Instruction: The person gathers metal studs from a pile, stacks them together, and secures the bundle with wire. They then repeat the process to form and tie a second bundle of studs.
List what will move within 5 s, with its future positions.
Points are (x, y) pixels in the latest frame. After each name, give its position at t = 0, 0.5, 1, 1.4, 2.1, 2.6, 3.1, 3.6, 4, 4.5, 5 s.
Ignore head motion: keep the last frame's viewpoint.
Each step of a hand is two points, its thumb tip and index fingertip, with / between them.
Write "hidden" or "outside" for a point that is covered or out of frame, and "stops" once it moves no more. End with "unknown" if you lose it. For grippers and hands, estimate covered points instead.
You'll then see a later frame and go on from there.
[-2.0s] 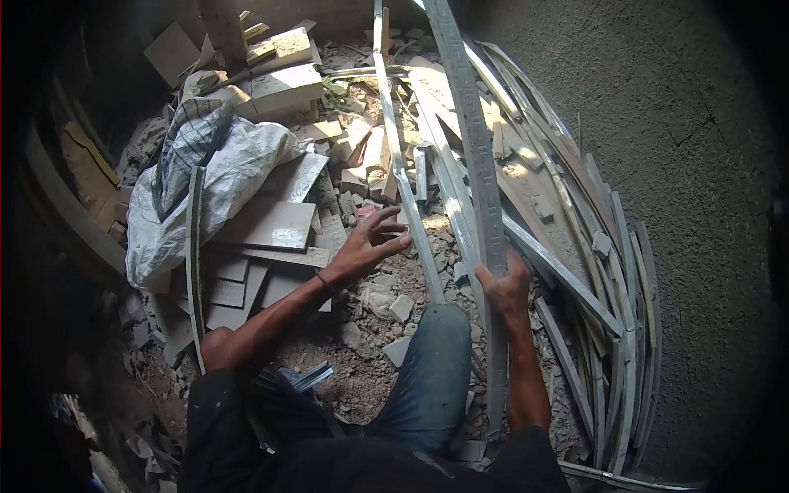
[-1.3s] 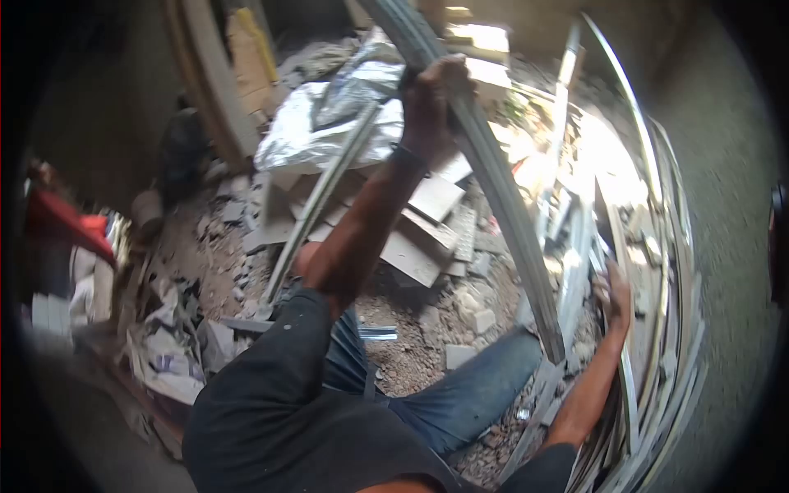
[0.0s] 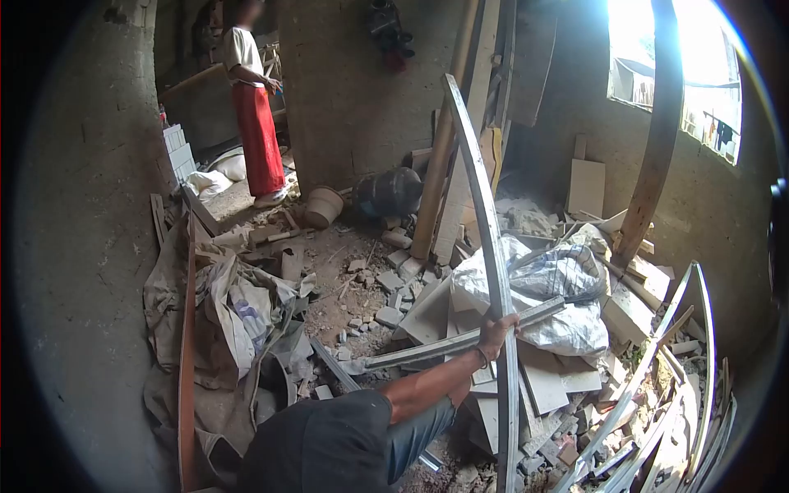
straight metal stud: (496, 277) (506, 293) (502, 335) (522, 348) (601, 326) (572, 345) (508, 338) stops
bent metal stud frame with wood scraps: (641, 367) (637, 379) (652, 403) (648, 414) (671, 348) (625, 355) (591, 314) (521, 344) (550, 349) (660, 222) (773, 247)
left hand: (519, 310)/(516, 310) (526, 320)/(523, 321) (527, 321)/(524, 326) (553, 334)/(549, 331) (617, 340)/(612, 346) (575, 350)/(588, 361) (544, 168)/(504, 149) (498, 239)/(492, 242) (513, 271)/(509, 276) (529, 250)/(525, 297) (475, 46)/(435, 54)
right hand: (508, 492)/outside outside outside outside outside outside outside outside unknown

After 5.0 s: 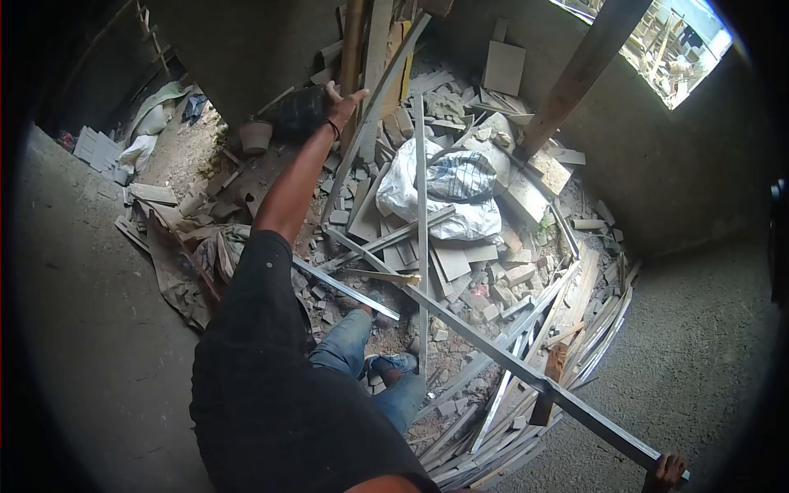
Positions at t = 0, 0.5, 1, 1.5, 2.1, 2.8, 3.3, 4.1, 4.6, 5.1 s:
bent metal stud frame with wood scraps: (469, 333) (486, 314) (615, 384) (631, 446) (544, 433) (529, 410) (304, 282) (284, 186) (259, 135) (284, 159)
left hand: (366, 85)/(330, 79) (327, 141)/(327, 126) (563, 459)/(607, 327) (599, 476)/(605, 443) (569, 414)/(563, 391) (286, 76)/(403, 53) unknown

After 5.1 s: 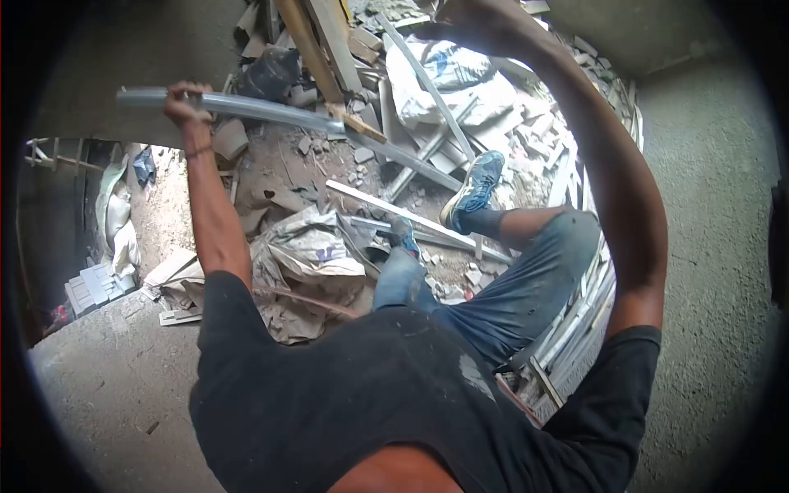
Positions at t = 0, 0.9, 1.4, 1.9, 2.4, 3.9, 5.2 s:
straight metal stud: (435, 96) (435, 96) (435, 96) (435, 96) (435, 96) (427, 207) (452, 198)
bent metal stud frame with wood scraps: (345, 128) (388, 98) (415, 90) (410, 123) (417, 138) (426, 199) (451, 191)
left hand: (183, 82)/(186, 89) (382, 101)/(373, 98) (448, 102)/(452, 93) (431, 143)/(433, 130) (425, 156)/(428, 138) (377, 213)/(379, 199) (376, 225)/(375, 235)
right hand: (423, 32)/(429, 8) (558, 186)/(561, 182) (527, 176)/(528, 171) (475, 137)/(481, 127) (475, 175)/(479, 169) (443, 224)/(447, 200) (473, 211)/(471, 196)

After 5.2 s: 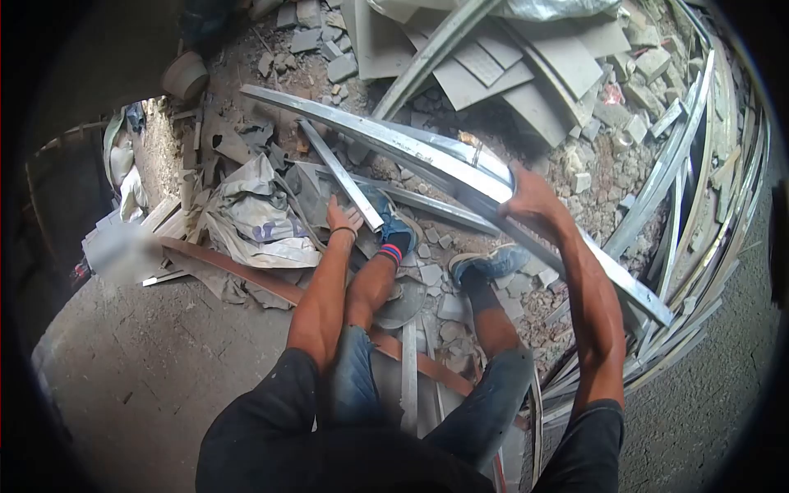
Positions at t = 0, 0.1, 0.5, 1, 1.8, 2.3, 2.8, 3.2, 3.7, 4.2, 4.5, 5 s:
straight metal stud: (456, 170) (467, 173) (560, 249) (608, 449) hidden hidden hidden hidden hidden hidden hidden (682, 460)
bent metal stud frame with wood scraps: (462, 150) (470, 155) (493, 207) (544, 340) hidden hidden hidden hidden hidden (719, 437) (687, 419) (688, 443)
left hand: (332, 192)/(341, 203) (342, 193)/(354, 203) (348, 223)/(367, 217) (304, 253)/(330, 233) (537, 459)/(556, 425) outside (583, 372)/(590, 373) (617, 450)/(615, 444) (638, 410)/(625, 414) (641, 452)/(640, 430) (659, 431)/(645, 407) (660, 456)/(672, 406)
right hand: (503, 207)/(510, 167) (508, 205)/(512, 170) (524, 251)/(527, 214) (556, 372)/(577, 335) unknown

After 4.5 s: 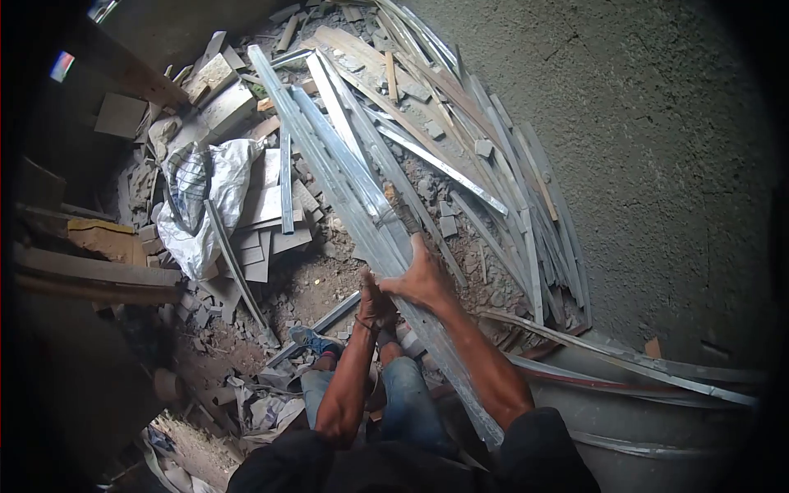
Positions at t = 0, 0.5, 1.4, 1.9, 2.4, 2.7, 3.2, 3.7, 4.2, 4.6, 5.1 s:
straight metal stud: (370, 240) (341, 257) (274, 164) (326, 106) (447, 119) (470, 134) (461, 179) (457, 189) (467, 195) (459, 192) (447, 162)
bent metal stud frame with wood scraps: (388, 228) (357, 244) (292, 157) (339, 106) (456, 119) (474, 129) (467, 169) (463, 180) (474, 194) (469, 184) (463, 166)
grey and brown metal stud pair: hidden hidden hidden (501, 156) (501, 156) (501, 156) (501, 156) (500, 170) (501, 116) (504, 161) (472, 164)
left hand: (359, 267)/(400, 259) (353, 272)/(366, 248) (286, 184)/(312, 170) (315, 114)/(336, 102) (430, 121)/(425, 122) (460, 136)/(456, 136) (474, 177)/(470, 180) (472, 189)/(467, 190) (474, 192)/(470, 193) (473, 194)/(470, 194) (448, 191)/(452, 188)
right hand: (389, 281)/(416, 237) (363, 289)/(396, 249) (288, 173)/(319, 125) (370, 163)/(380, 73) (497, 161)/(490, 97) (513, 168)/(507, 123) (510, 148)/(522, 140) (504, 163)/(506, 157) (505, 88)/(502, 93) (497, 129)/(499, 133) (462, 158)/(472, 139)

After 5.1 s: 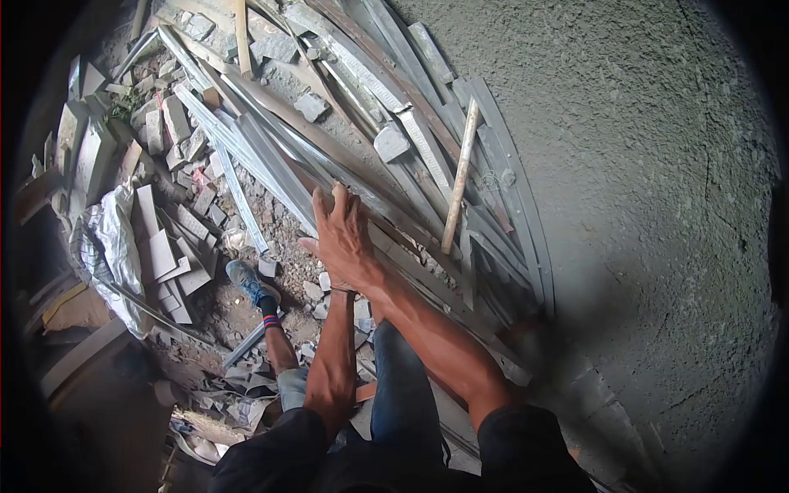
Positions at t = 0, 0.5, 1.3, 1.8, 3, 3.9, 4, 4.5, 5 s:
bent metal stud frame with wood scraps: (333, 210) (355, 220) (356, 217) (285, 144) (313, 169) (124, 309) (125, 326) (129, 386) (119, 419)
grey and brown metal stud pair: (339, 222) (337, 246) (329, 243) (319, 208) (297, 202) (142, 325) (146, 345) (158, 394) (146, 415)
short wide metal channel: (493, 253) (493, 253) (495, 230) (367, 215) (329, 216) (122, 377) (128, 389) (129, 423) (131, 452)
left hand: (324, 237)/(335, 222) (328, 239)/(340, 227) (329, 238)/(342, 227) (336, 221)/(352, 209) (342, 242)/(364, 230) (194, 387)/(209, 349) (187, 395)/(199, 360) (157, 418)/(159, 393) (142, 433)/(141, 418)
right hand: (308, 235)/(324, 187) (367, 241)/(375, 212) (483, 235)/(495, 191) (308, 162)/(329, 86) (359, 240)/(372, 197) (174, 416)/(156, 333) (171, 414)/(153, 342) (142, 420)/(136, 386) (128, 440)/(122, 410)

